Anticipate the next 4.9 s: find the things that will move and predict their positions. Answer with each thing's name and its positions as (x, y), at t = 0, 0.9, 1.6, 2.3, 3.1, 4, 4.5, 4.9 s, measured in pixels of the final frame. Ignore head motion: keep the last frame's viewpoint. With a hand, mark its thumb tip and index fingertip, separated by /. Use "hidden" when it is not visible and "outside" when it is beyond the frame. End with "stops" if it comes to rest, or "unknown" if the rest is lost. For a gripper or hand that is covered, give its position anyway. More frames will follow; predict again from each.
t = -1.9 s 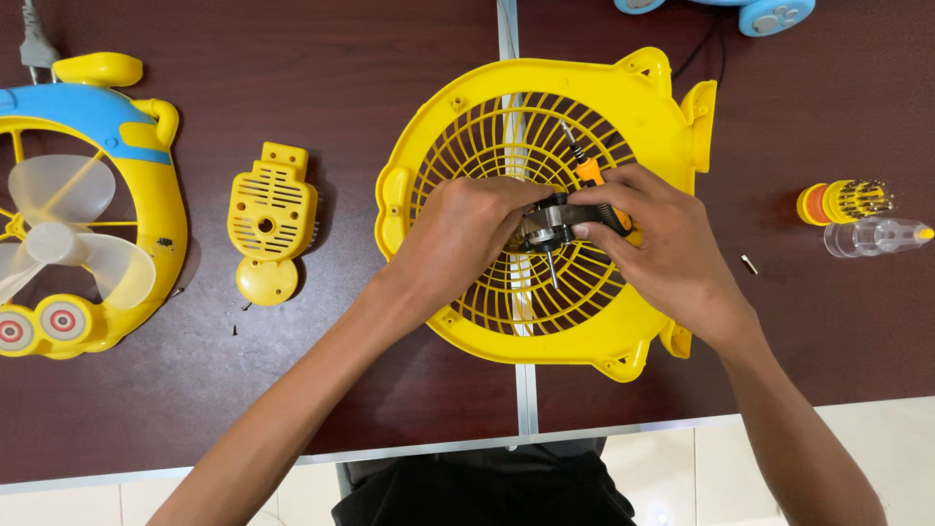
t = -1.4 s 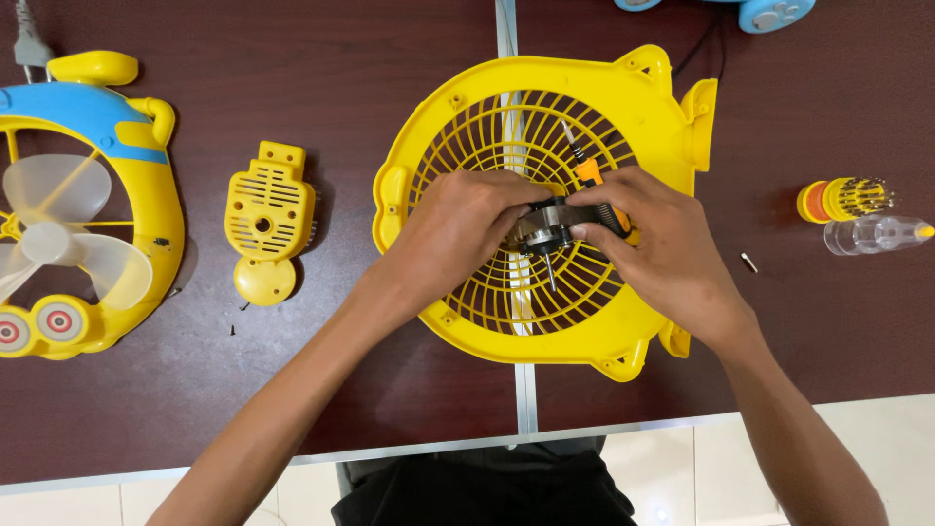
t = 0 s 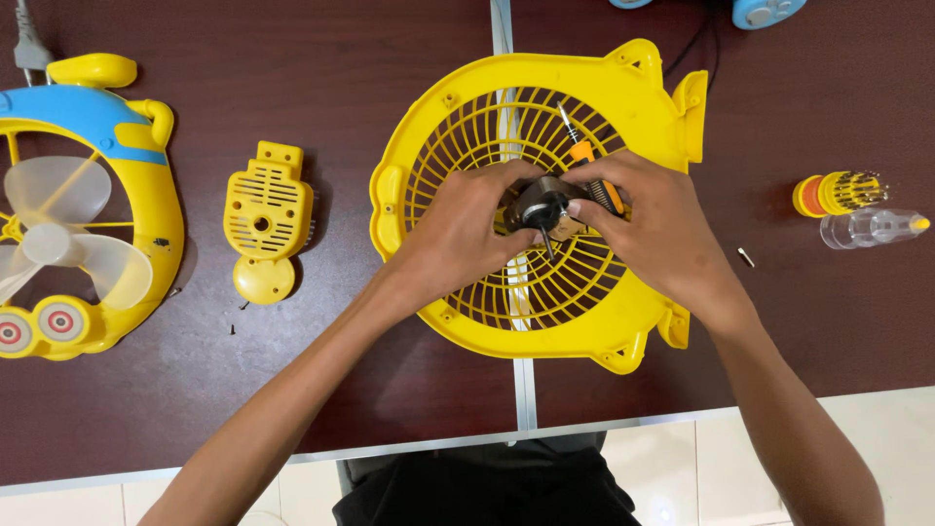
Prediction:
small black and metal fan motor: (544, 206) (537, 187) stops
orange and black screwdriver: (584, 156) (618, 229) (619, 221) (612, 218) (623, 206) (604, 210) (613, 210) (604, 209)
left hand: (537, 239)/(543, 183) (536, 215)/(520, 154) (538, 216)/(516, 155) (535, 213)/(514, 154) (542, 211)/(516, 159) stops
right hand: (570, 207)/(569, 180) (611, 243)/(630, 213) (615, 233)/(628, 205) (612, 239)/(626, 213) (629, 230)/(635, 210) (613, 224)/(618, 218) (617, 229)/(625, 216) (611, 234)/(622, 202)

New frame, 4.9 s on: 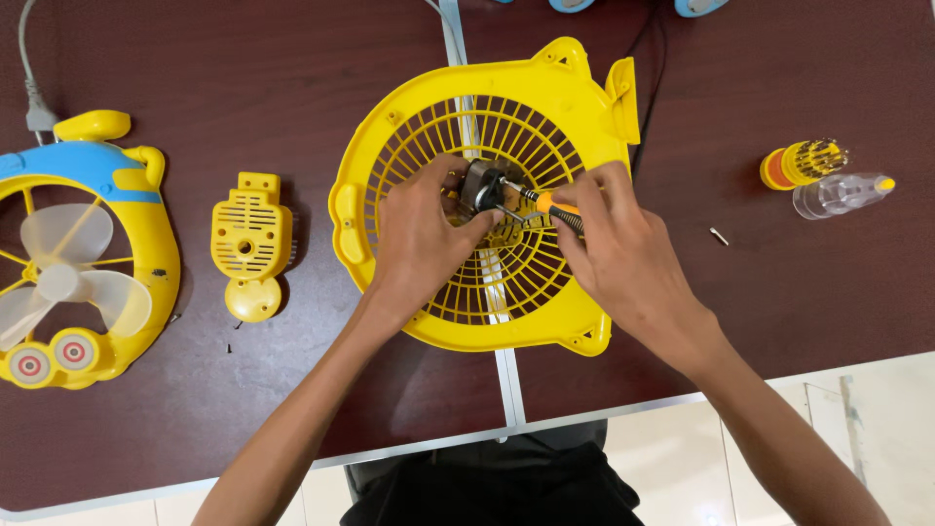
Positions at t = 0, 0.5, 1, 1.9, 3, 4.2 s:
orange and black screwdriver: (548, 203) (547, 207) (548, 197) (547, 202) (546, 194) (519, 183)
left hand: (498, 216)/(468, 172) (495, 220)/(466, 179) (493, 221)/(466, 178) (499, 218)/(469, 180) (498, 224)/(468, 185) (491, 226)/(465, 194)
right hand: (556, 225)/(563, 195) (546, 230)/(564, 199) (556, 213)/(567, 200) (552, 207)/(569, 212) (556, 217)/(563, 192) (532, 203)/(533, 176)

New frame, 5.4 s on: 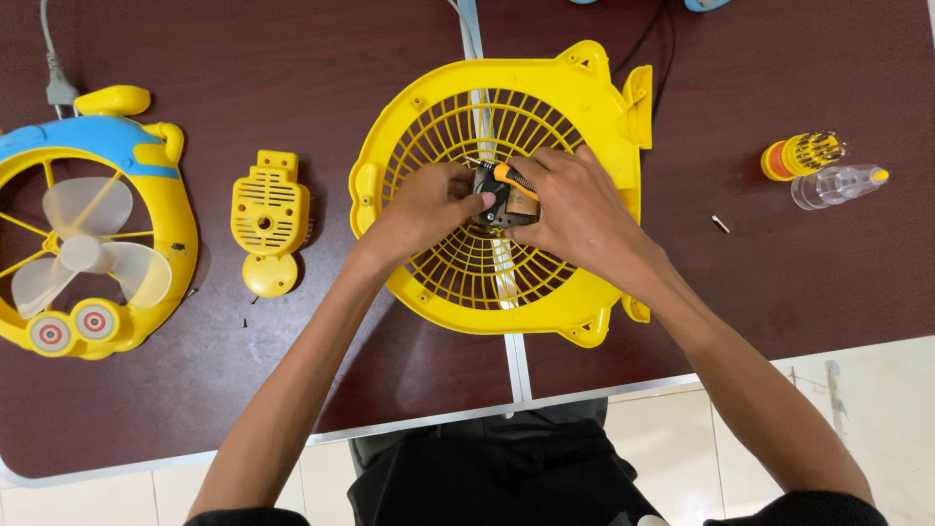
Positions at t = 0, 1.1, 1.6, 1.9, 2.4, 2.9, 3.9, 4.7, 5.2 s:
orange and black screwdriver: (508, 175) (516, 171) (504, 182) (505, 183) (505, 189) (506, 196) (506, 202) (524, 182) (518, 218)
left hand: (489, 201)/(485, 194) (458, 213)/(457, 170) (448, 204)/(455, 187) (426, 216)/(442, 194) (425, 221)/(442, 186) (483, 238)/(480, 172) (477, 239)/(478, 179) (476, 243)/(478, 170) (476, 230)/(474, 182)
right hand: (512, 239)/(514, 166) (516, 232)/(521, 158) (514, 238)/(511, 165) (513, 238)/(511, 166) (510, 241)/(511, 167) (523, 240)/(521, 170) (518, 238)/(520, 184) (529, 208)/(542, 172) (520, 239)/(523, 204)

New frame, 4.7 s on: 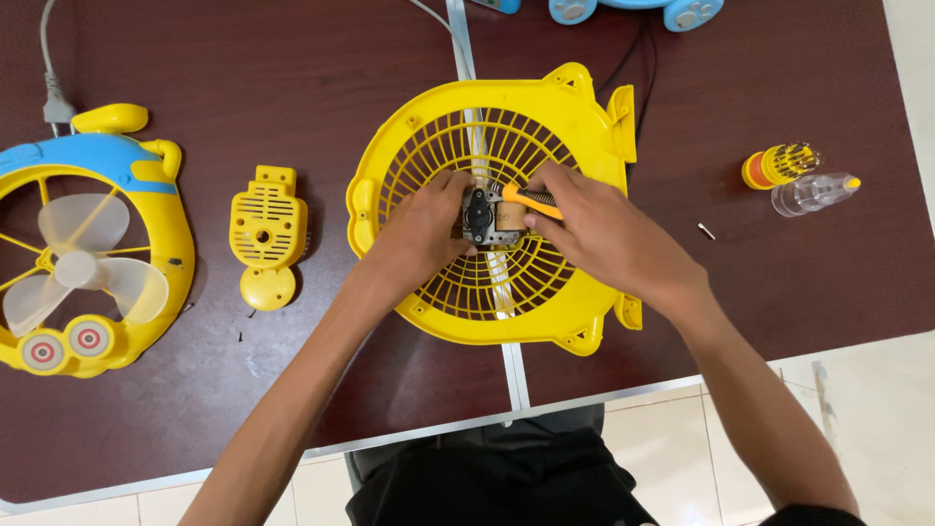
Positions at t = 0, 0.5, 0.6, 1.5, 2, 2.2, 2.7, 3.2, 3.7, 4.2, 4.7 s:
orange and black screwdriver: (519, 196) (514, 231) (509, 230) hidden hidden hidden (499, 231) hidden hidden hidden hidden
left hand: (471, 255)/(473, 185) (472, 243)/(469, 196) (470, 243)/(468, 198) (460, 217)/(478, 172) (466, 233)/(479, 182) (469, 232)/(469, 206) (468, 234)/(478, 181) stops
right hand: (524, 220)/(536, 186) (517, 251)/(519, 217) (515, 250)/(517, 217) (503, 236)/(514, 230) (493, 241)/(500, 202) (503, 231)/(490, 205) (503, 235)/(511, 196) (484, 237)/(524, 210) (494, 251)/(522, 219) (491, 243)/(528, 233) (483, 245)/(515, 231)

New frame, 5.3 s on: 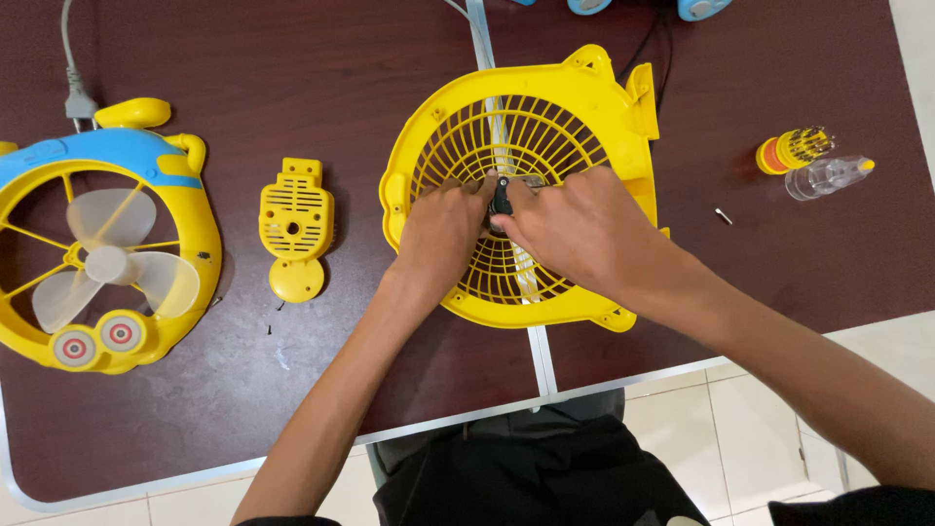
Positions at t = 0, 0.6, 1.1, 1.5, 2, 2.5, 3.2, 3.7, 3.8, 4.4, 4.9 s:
orange and black screwdriver: hidden hidden (511, 225) (520, 224) (517, 216) (518, 214) (524, 220) (511, 207) (512, 206) (506, 212) (512, 217)
left hand: (482, 230)/(488, 176) (478, 222)/(490, 170) (481, 231)/(486, 174) (482, 213)/(495, 176) (526, 228)/(512, 197) (531, 241)/(515, 188) (525, 237)/(525, 206) (523, 219)/(502, 194) (522, 219)/(508, 192) (527, 222)/(502, 197) (522, 229)/(525, 184)
right hand: (503, 227)/(534, 203) (493, 241)/(517, 198) (507, 243)/(527, 213) (518, 248)/(521, 206) (515, 243)/(508, 206) (512, 241)/(512, 199) (509, 246)/(510, 206) (507, 236)/(510, 210) (508, 235)/(510, 206) stops

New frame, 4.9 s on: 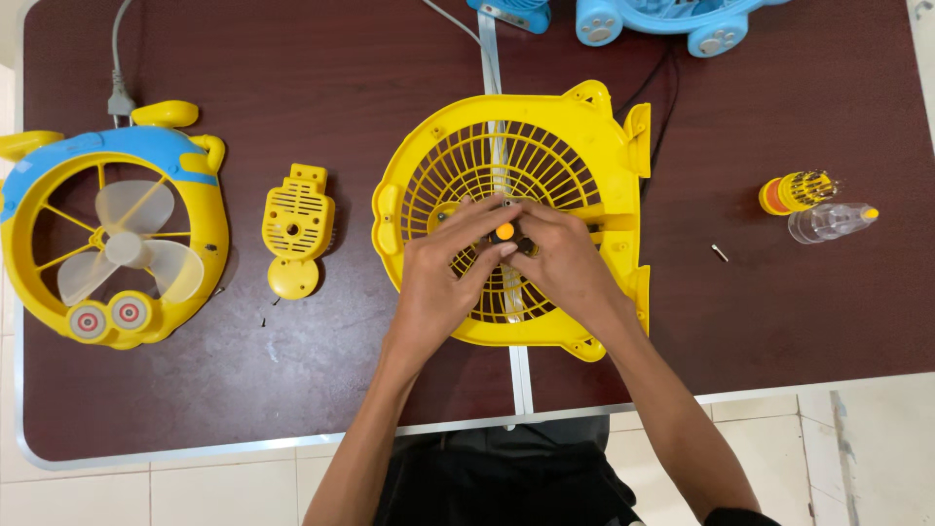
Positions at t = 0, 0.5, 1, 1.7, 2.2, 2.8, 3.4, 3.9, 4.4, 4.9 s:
orange and black screwdriver: (504, 232) (497, 221) (493, 220) (497, 229) (504, 231) (503, 231) (508, 225) (526, 174) (522, 175) (517, 180)
left hand: (512, 245)/(516, 202) (504, 230)/(490, 209) (498, 232)/(492, 198) (510, 239)/(499, 208) (518, 246)/(497, 200) (504, 244)/(510, 214) (523, 237)/(503, 209) (488, 200)/(495, 172) (516, 190)/(507, 160) (531, 190)/(512, 167)
right hand: (497, 253)/(501, 217) (498, 248)/(505, 224) (502, 246)/(500, 197) (507, 254)/(507, 213) (512, 254)/(507, 218) (510, 251)/(515, 220) (512, 248)/(509, 207) (514, 194)/(526, 156) (518, 206)/(524, 161) (508, 214)/(518, 181)

